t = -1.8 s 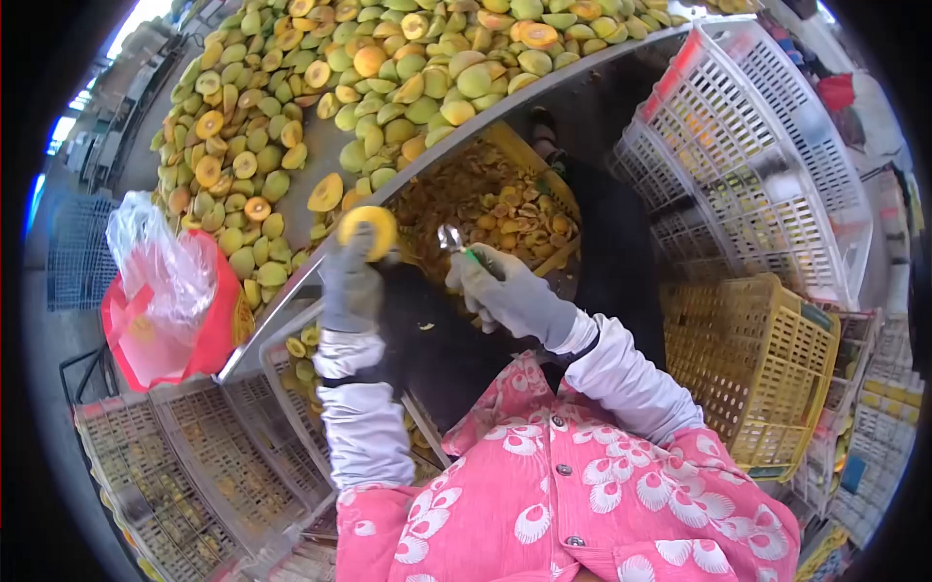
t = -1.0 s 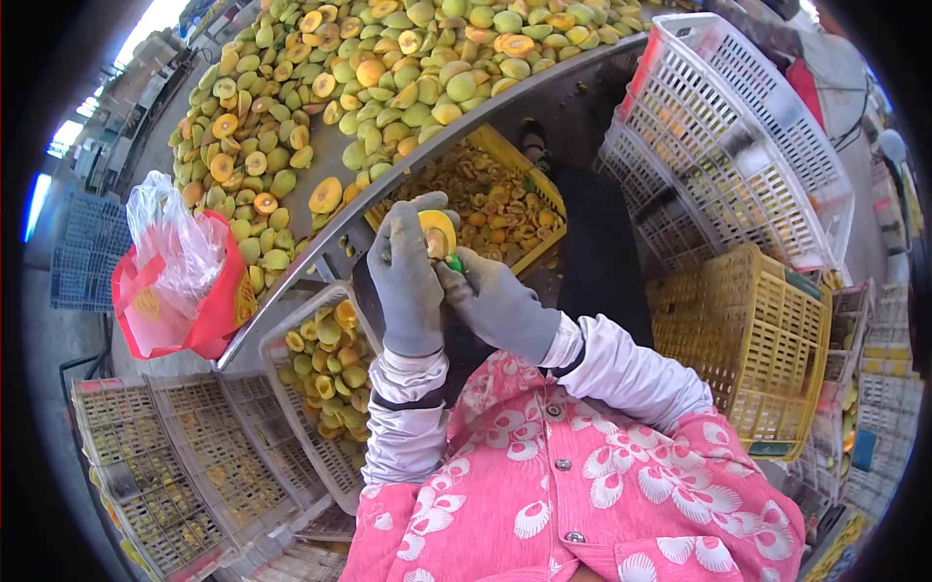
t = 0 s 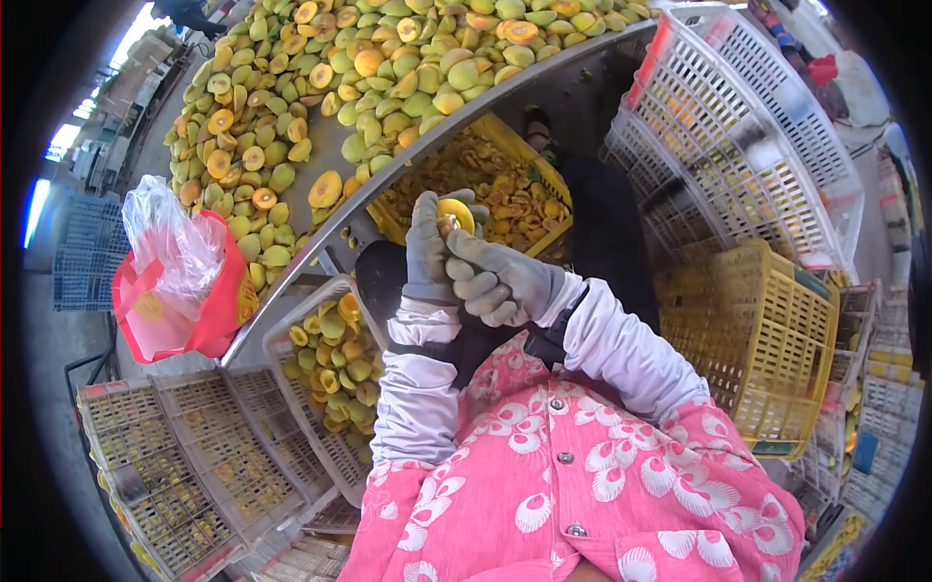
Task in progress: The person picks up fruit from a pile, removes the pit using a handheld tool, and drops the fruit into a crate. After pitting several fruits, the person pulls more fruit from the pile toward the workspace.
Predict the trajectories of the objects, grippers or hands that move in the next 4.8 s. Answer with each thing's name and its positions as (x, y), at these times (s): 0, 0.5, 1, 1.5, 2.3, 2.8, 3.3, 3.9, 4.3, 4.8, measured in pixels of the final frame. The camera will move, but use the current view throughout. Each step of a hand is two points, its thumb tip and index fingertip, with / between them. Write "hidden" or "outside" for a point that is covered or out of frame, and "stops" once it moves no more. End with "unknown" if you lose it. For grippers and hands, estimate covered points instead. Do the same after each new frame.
green-handled metal pitting spoon: (450, 228) (471, 201) (492, 206) (502, 216) (424, 242) (423, 242) (454, 244) (490, 196) (494, 200) (425, 159)
yellow peach half: (454, 218) (432, 203) (364, 292) hidden hidden hidden hidden hidden hidden hidden
large orange-yellow peach half: (326, 189) (326, 189) (326, 189) (328, 178) (399, 227) (426, 225) (460, 210) (338, 351) hidden hidden
left hand: (423, 194)/(466, 195) (401, 181)/(432, 186) (362, 283)/(351, 274) (331, 186)/(309, 190) (367, 214)/(391, 195) (387, 195)/(419, 192) (436, 177)/(463, 186) (313, 326)/(313, 315) (359, 149)/(351, 124) (350, 152)/(346, 141)
right hand: (459, 231)/(468, 271) (468, 212)/(481, 209) (485, 213)/(499, 210) (493, 219)/(504, 221) (417, 254)/(429, 251) (433, 249)/(448, 299) (458, 234)/(474, 275) (477, 194)/(478, 226) (486, 197)/(483, 218) (427, 162)/(423, 203)

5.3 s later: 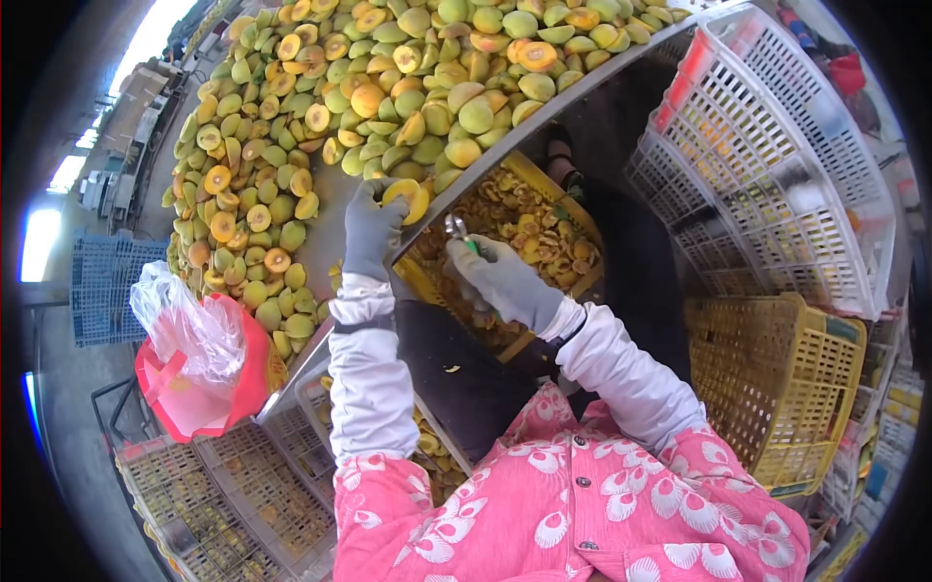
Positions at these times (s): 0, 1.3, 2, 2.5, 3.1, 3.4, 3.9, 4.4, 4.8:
green-handled metal pitting spoon: (465, 239) (503, 316) (519, 335) (531, 336) (539, 318) (522, 321) (519, 274) (513, 250) (523, 251)
yellow-green peach half: (406, 201) (494, 306) (513, 303) (531, 308) (556, 299) (524, 302) (476, 277) (388, 392) hidden
left hand: (408, 198)/(391, 182) (455, 278)/(487, 252) (500, 267)/(514, 271) (534, 267)/(539, 259) (553, 253)/(574, 267) (492, 273)/(537, 274) (440, 259)/(470, 244) (386, 377)/(378, 368) (510, 274)/(483, 222)
right hand: (454, 241)/(452, 264) (483, 324)/(474, 338) (501, 324)/(505, 376) (515, 331)/(523, 381) (537, 314)/(537, 369) (527, 331)/(534, 377) (510, 285)/(525, 280) (510, 258)/(525, 256) (477, 308)/(482, 293)

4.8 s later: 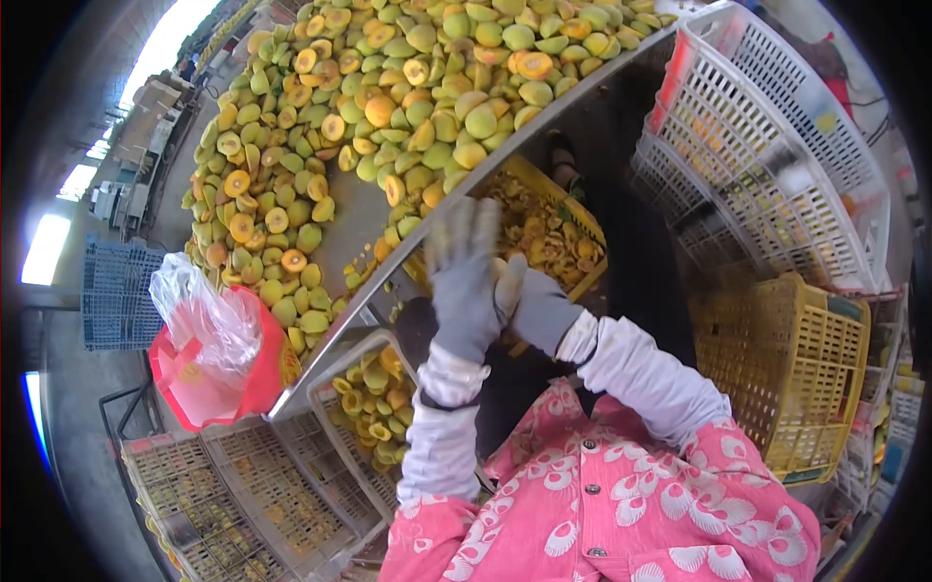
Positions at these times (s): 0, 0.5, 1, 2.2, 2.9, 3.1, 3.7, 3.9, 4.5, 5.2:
green-handled metal pitting spoon: (528, 246) (540, 248) (527, 256) (476, 354) (501, 363) (494, 375) (516, 301) (511, 294) (502, 310) (540, 283)
yellow-green peach half: hidden hidden (348, 206) (452, 347) (485, 346) (488, 362) (467, 292) (486, 294) (469, 308) hidden
left hand: (514, 256)/(488, 209) (351, 172)/(343, 164) (352, 210)/(345, 195) (406, 337)/(443, 292) (452, 308)/(500, 306) (456, 318)/(513, 328) (444, 278)/(471, 260) (459, 285)/(467, 261) (463, 304)/(460, 284) (385, 202)/(366, 193)
right hand: (485, 296)/(490, 284) (530, 256)/(541, 253) (522, 263)/(532, 262) (465, 365)/(474, 354) (493, 370)/(516, 407) (498, 391)/(527, 424) (510, 319)/(511, 348) (498, 302)/(492, 310) (498, 321)/(509, 313) (530, 283)/(530, 306)

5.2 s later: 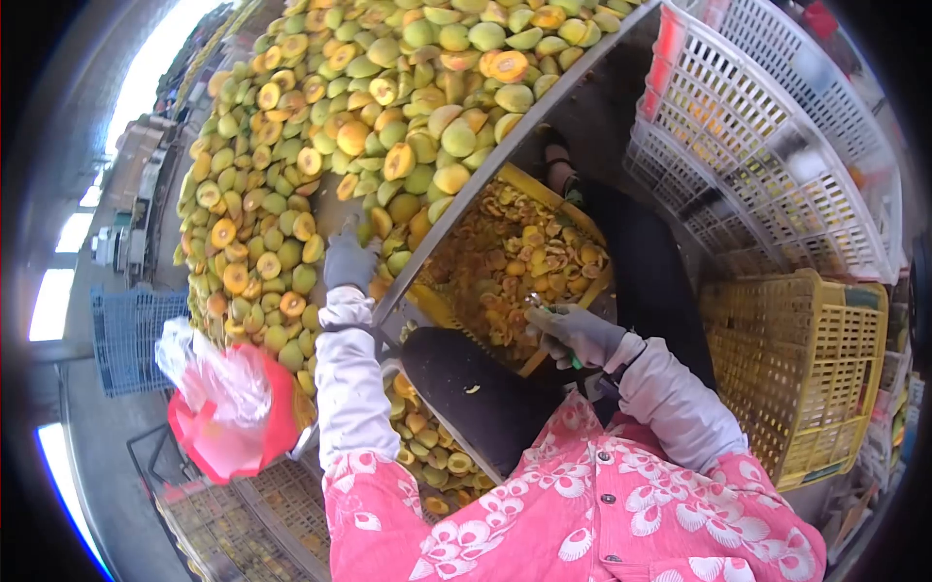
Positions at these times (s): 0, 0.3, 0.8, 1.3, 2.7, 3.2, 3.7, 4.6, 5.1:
green-handled metal pitting spoon: (542, 307) (522, 312) (486, 329) (515, 378) (527, 415) (515, 339) (537, 289) (519, 297) (496, 348)
green-skinned peach half: (362, 255) (362, 251) (455, 321) (493, 394) (520, 379) (473, 365) (418, 422) hidden hidden
orange-yellow peach half: (382, 223) (382, 223) (382, 223) (382, 223) (382, 223) (382, 223) (382, 223) (378, 235) (472, 343)
left hand: (371, 237)/(352, 228) (361, 238)/(354, 239) (450, 306)/(449, 267) (441, 369)/(482, 332) (494, 356)/(507, 339) (456, 347)/(466, 330) (400, 402)/(401, 392) (381, 227)/(367, 214) (419, 333)/(463, 306)
right hand: (531, 309)/(534, 332) (510, 316)/(512, 336) (483, 345)/(492, 331) (510, 391)/(532, 374) (518, 405)/(541, 445) (500, 354)/(518, 349) (530, 295)/(543, 285) (514, 307)/(523, 304) (488, 368)/(502, 358)

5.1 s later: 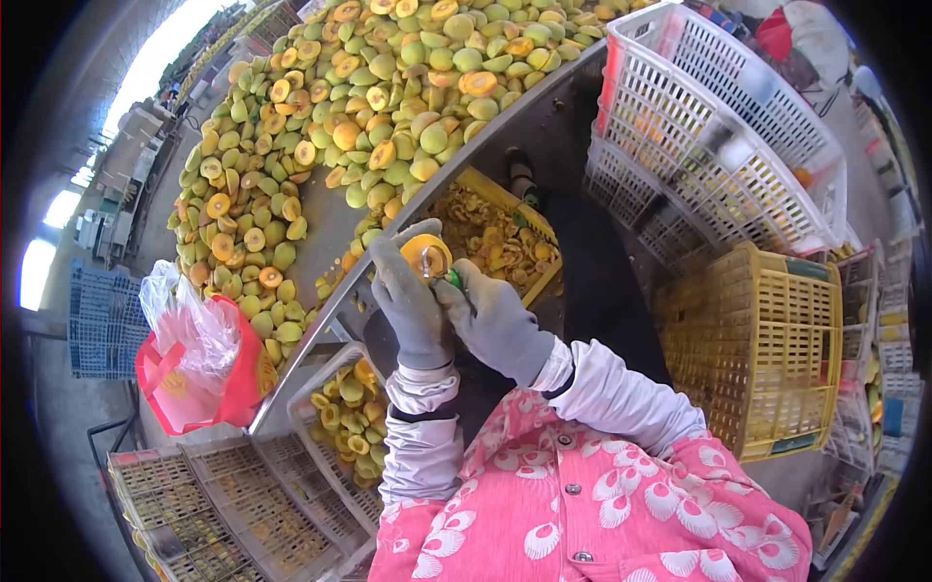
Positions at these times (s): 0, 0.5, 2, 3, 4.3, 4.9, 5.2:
green-handled metal pitting spoon: (446, 274) (443, 298) (478, 281) (476, 233) (446, 322) (461, 330) (463, 310)
orange-yellow peach half: (425, 256) (442, 289) hidden hidden hidden hidden hidden
yellow-green peach half: hidden hidden hidden (417, 251) (421, 307) (452, 304) (463, 296)
left hand: (385, 240)/(421, 233) (406, 240)/(457, 253) (330, 304)/(329, 301) (409, 237)/(417, 224) (375, 296)/(423, 275) (428, 269)/(466, 278) (435, 260)/(480, 275)
right hand: (438, 285)/(451, 288) (445, 304)/(454, 351) (470, 289)/(475, 295) (456, 255)/(469, 253) (437, 335)/(450, 329) (444, 336)/(449, 352) (463, 319)/(477, 364)

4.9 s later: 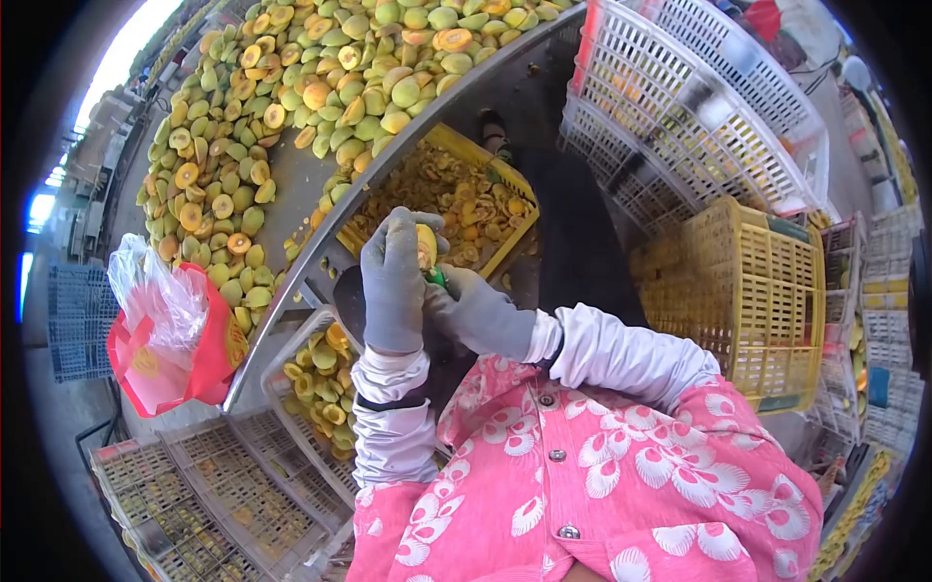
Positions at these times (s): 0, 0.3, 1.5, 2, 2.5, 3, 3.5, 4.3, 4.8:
green-handled metal pitting spoon: (434, 275) (436, 249) (460, 213) (411, 267) (484, 232) (456, 227) (422, 186) (415, 221) (433, 246)
yellow-green peach half: (424, 246) (436, 238) (407, 242) (417, 251) (331, 249) hidden hidden hidden hidden
yellow peach half: hidden hidden hidden hidden hidden hidden (319, 154) (394, 196) (412, 223)
left hand: (399, 209)/(438, 220) (406, 199)/(454, 216) (378, 234)/(386, 228) (379, 227)/(432, 222) (343, 238)/(320, 231) (321, 184)/(309, 175) (307, 142)/(315, 143) (354, 182)/(386, 160) (380, 192)/(417, 193)
right hand: (416, 281)/(422, 300) (435, 259)/(452, 307) (449, 228)/(460, 220) (425, 274)/(450, 313) (469, 248)/(488, 244) (447, 234)/(457, 236) (428, 197)/(435, 186) (408, 231)/(416, 218) (424, 255)/(440, 293)

